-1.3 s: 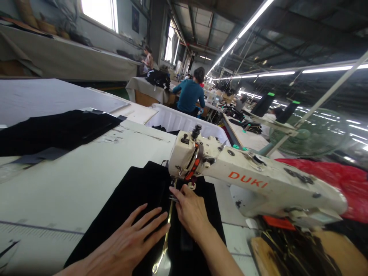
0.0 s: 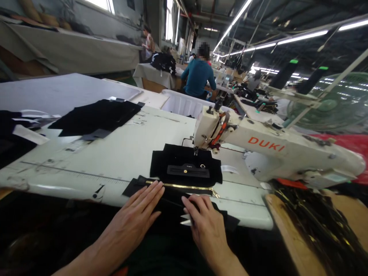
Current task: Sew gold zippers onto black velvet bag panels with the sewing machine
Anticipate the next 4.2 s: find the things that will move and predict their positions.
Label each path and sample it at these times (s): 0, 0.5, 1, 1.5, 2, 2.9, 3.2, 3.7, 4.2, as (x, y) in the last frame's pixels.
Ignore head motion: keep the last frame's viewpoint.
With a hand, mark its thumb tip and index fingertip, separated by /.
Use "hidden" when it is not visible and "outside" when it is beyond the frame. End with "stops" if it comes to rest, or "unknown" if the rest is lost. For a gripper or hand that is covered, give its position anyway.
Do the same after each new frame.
black velvet bag panel with gold zipper: (181, 188) (180, 187) (179, 185) (178, 184) (178, 189) (180, 189) (179, 188) (179, 190) (170, 206)
small metal thread snips: (187, 220) (183, 217) (176, 212) (186, 212) (197, 212) (181, 213) (187, 210) (187, 201) (191, 205)
left hand: (158, 209)/(167, 189) (157, 209)/(166, 190) (156, 207)/(165, 189) (156, 205)/(161, 203) (158, 205)/(164, 191) (158, 206)/(166, 194) (157, 206)/(165, 194) (155, 200)/(161, 189) (134, 224)/(131, 213)
right hand: (193, 209)/(182, 196) (188, 207)/(175, 191) (183, 205)/(171, 189) (167, 196)/(167, 195) (189, 202)/(187, 212) (192, 214)/(174, 200) (189, 209)/(175, 206) (183, 205)/(184, 202) (173, 212)/(172, 210)

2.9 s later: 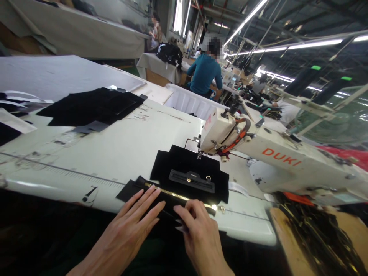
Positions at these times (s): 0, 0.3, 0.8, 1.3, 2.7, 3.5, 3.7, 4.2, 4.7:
black velvet bag panel with gold zipper: (181, 197) (180, 197) (179, 199) (169, 217) (150, 260) outside outside outside outside
small metal thread snips: (181, 225) (188, 224) (188, 211) (193, 219) (174, 252) outside outside outside outside
left hand: (155, 216)/(165, 203) (154, 216)/(165, 203) (154, 210)/(161, 197) (127, 236)/(125, 222) (141, 273)/(138, 265) outside outside outside outside
right hand: (192, 227)/(173, 209) (190, 222)/(175, 217) (182, 215)/(184, 213) (173, 228)/(170, 220) (144, 264)/(149, 261) outside outside outside outside/(233, 262)

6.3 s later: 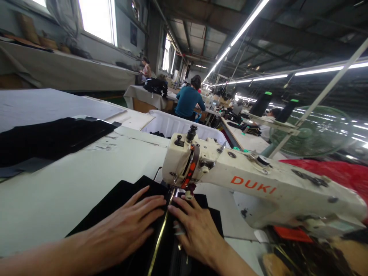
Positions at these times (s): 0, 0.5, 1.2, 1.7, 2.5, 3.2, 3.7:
black velvet bag panel with gold zipper: (160, 236) (166, 228) (165, 223) (167, 222) (164, 236) (164, 239) (163, 233)
small metal thread snips: (178, 229) (183, 201) (177, 234) (177, 229) (179, 223) outside outside
left hand: (146, 227)/(166, 213) (162, 218)/(168, 194) (152, 251)/(167, 210) (150, 245)/(168, 207) (150, 272)/(168, 214) outside/(157, 270) outside
right hand: (178, 229)/(167, 211) (183, 201)/(179, 198) (182, 225)/(170, 203) (182, 223)/(169, 201) (180, 220)/(171, 201) outside outside/(157, 260)

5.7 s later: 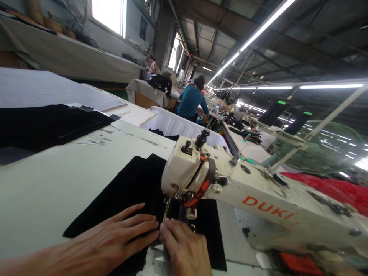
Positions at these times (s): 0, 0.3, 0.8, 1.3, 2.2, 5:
black velvet bag panel with gold zipper: (160, 203) (158, 200) (157, 196) (157, 192) (157, 189) outside
small metal thread snips: (161, 253) (165, 235) (176, 210) (184, 218) hidden hidden
left hand: outside/(159, 234) (137, 263)/(166, 220) (146, 251)/(170, 214) (146, 233)/(167, 216) (148, 213)/(164, 211) outside
right hand: (170, 233)/(159, 226) (175, 224)/(162, 213) (173, 212)/(176, 202) (178, 213)/(181, 203) (170, 216)/(165, 211) outside

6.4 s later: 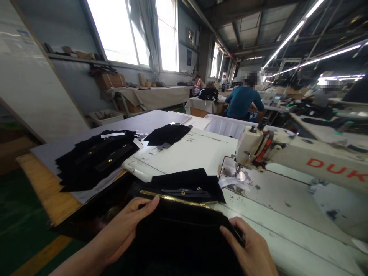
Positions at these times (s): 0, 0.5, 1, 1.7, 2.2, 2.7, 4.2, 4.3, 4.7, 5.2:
black velvet bag panel with gold zipper: (177, 211) (185, 208) (188, 207) (188, 225) (193, 220) (189, 216) (187, 222) (188, 223) (187, 221) (189, 226)
small metal thread snips: hidden hidden (212, 203) (223, 215) (216, 211) (238, 211) (210, 220) (207, 220) (237, 227) (207, 221)
left hand: (160, 197)/(157, 202) (178, 180)/(176, 186) (194, 165)/(188, 171) (200, 173)/(196, 188) (205, 179)/(196, 189) (198, 171)/(194, 177) (196, 171)/(192, 181) (196, 174)/(193, 182) (195, 170)/(192, 180) (195, 171)/(193, 184)
right hand: (223, 223)/(226, 231) (199, 212)/(200, 195) (192, 197)/(193, 200) (204, 202)/(196, 194) (204, 199)/(198, 201) (225, 193)/(218, 202) (200, 207)/(195, 205) (200, 205)/(194, 206) (219, 205)/(214, 209) (202, 204)/(195, 207)

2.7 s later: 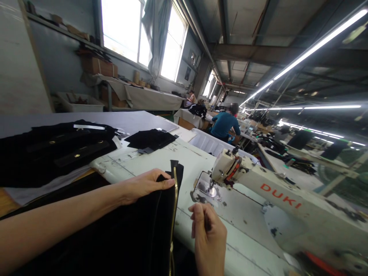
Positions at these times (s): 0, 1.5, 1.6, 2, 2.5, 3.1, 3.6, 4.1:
black velvet bag panel with gold zipper: (161, 226) (158, 232) (159, 233) (159, 230) (160, 235) (162, 232) (161, 233) (165, 230)
small metal thread snips: (206, 223) (180, 231) (177, 231) (203, 236) (177, 231) (198, 239) (181, 233) (205, 243)
right hand: (198, 205)/(190, 214) (173, 217)/(169, 216) (173, 215)/(167, 216) (191, 216)/(186, 219) (176, 214)/(169, 217) (186, 215)/(183, 225) (176, 217)/(171, 223) (194, 216)/(191, 237)

